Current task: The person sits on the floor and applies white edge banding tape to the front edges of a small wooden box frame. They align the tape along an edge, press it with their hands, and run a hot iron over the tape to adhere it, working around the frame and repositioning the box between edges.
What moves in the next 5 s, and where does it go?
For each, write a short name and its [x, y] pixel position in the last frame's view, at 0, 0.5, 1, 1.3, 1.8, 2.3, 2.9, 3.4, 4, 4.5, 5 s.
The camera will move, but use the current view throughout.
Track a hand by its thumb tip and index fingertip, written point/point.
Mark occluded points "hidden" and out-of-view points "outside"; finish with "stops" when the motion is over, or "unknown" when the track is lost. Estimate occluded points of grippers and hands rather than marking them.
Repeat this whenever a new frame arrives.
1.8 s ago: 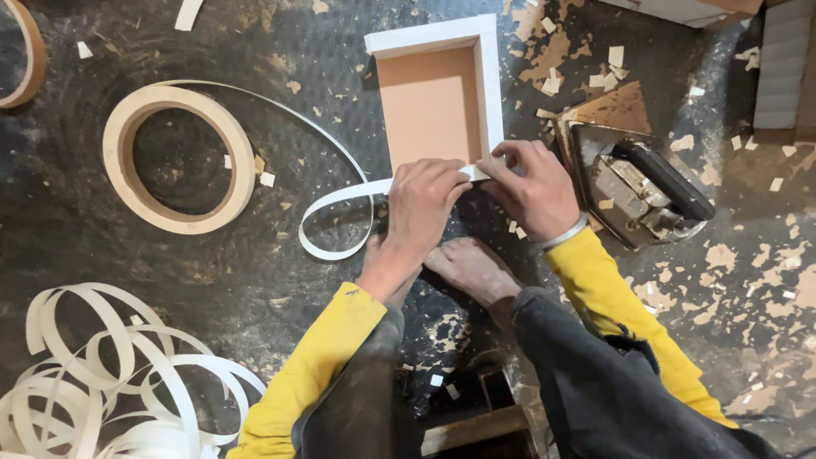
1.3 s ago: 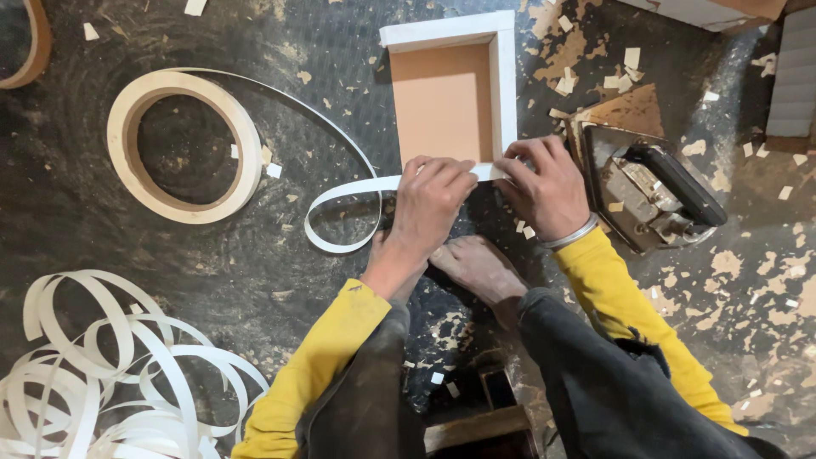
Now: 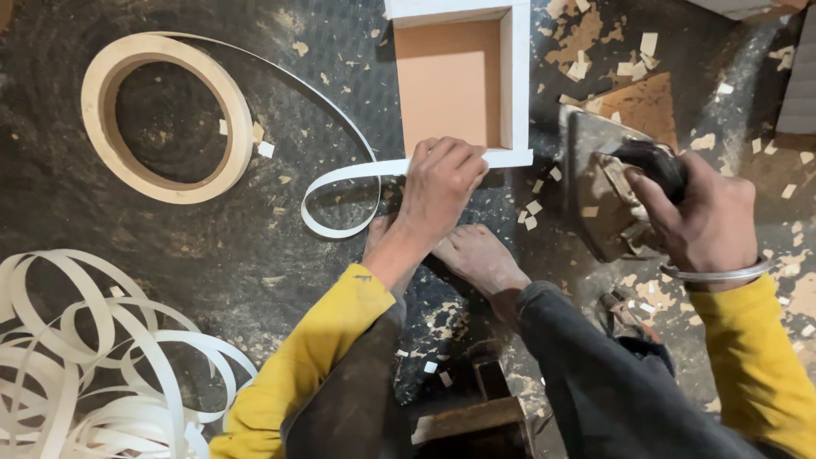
metal clothes iron with black handle: [621, 182] [560, 169] [488, 158] [435, 152] [536, 158] [492, 157] [509, 162] [638, 186] [695, 189] stops
small wooden box frame with white edges: [459, 79] [459, 79] [457, 81] [458, 92] [458, 92] [458, 92] [458, 92] [461, 107] [456, 80] [454, 73] [455, 52]
white edge banding tape strip: [349, 171] [350, 171] [330, 177] [319, 183] [319, 182] [323, 176] [309, 182] [315, 182] [315, 181] [332, 165] [322, 146]
left hand: [479, 176]/[479, 168] [476, 172]/[472, 161] [424, 175]/[422, 166] [396, 181]/[399, 170] [400, 178]/[397, 170] [382, 178]/[375, 174] [391, 179]/[380, 166] [414, 181]/[410, 177] [414, 178]/[408, 156] [443, 91]/[444, 92] [431, 71]/[423, 76]
right hand: [632, 179]/[657, 175] [569, 161]/[602, 142] [494, 162]/[534, 148] [434, 154]/[471, 138] [549, 157]/[578, 132] [490, 174]/[522, 146] [495, 195]/[523, 164] [443, 252]/[428, 233] [448, 180]/[444, 159] [451, 163]/[452, 155] [432, 92]/[439, 46]

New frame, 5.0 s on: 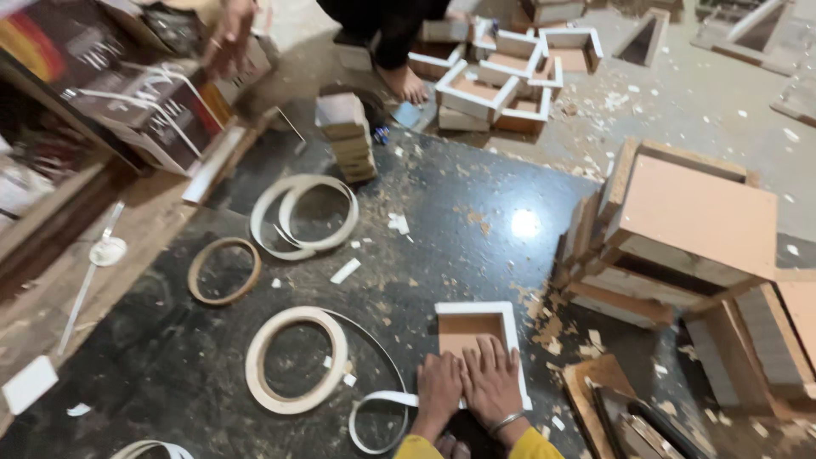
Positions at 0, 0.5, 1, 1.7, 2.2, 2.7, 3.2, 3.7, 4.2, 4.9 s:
white edge banding tape strip: [383, 397] [378, 392] [374, 393] [377, 391] [385, 391] [374, 340] [377, 384] [375, 397] [401, 385] [359, 400]
left hand: [461, 353]/[456, 356] [454, 344]/[452, 348] [454, 342]/[453, 347] [463, 349]/[454, 350] [461, 344]/[461, 351] [454, 335]/[454, 338] [445, 346]/[440, 356] [453, 393]/[447, 390] [485, 392]/[476, 383] [464, 381]/[452, 386]
right hand: [462, 366]/[466, 338] [488, 349]/[508, 319] [507, 341]/[528, 316] [482, 345]/[489, 324] [504, 331]/[524, 307] unknown

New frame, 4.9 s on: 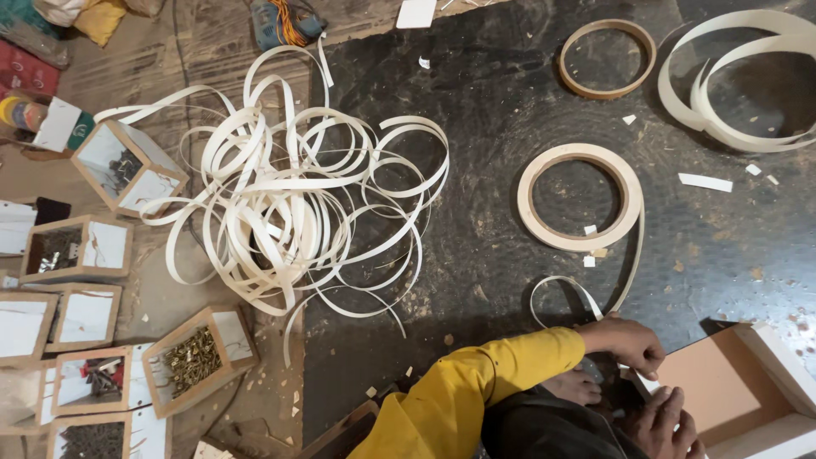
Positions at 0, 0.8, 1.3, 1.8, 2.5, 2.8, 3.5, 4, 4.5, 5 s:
small wooden box frame with white edges: [733, 389] [745, 391] [746, 398] [750, 397] [743, 399] [744, 399] [731, 389] [686, 390] [687, 386] [700, 395]
white edge banding tape strip: [580, 288] [638, 310] stops
left hand: [668, 393]/[650, 378] [720, 411]/[736, 397] [707, 398]/[690, 386] [712, 381]/[682, 384] [710, 378]/[682, 385] [708, 377]/[684, 382] [717, 379]/[701, 372] [664, 374]/[641, 372] [666, 372]/[648, 368] [684, 377]/[667, 370]
right hand: [647, 396]/[680, 384] [660, 409]/[698, 399] [663, 415]/[732, 422] [696, 419]/[769, 442] [714, 420]/[766, 445] [672, 407]/[711, 426] [673, 335]/[685, 347] outside outside [702, 456]/[687, 454]

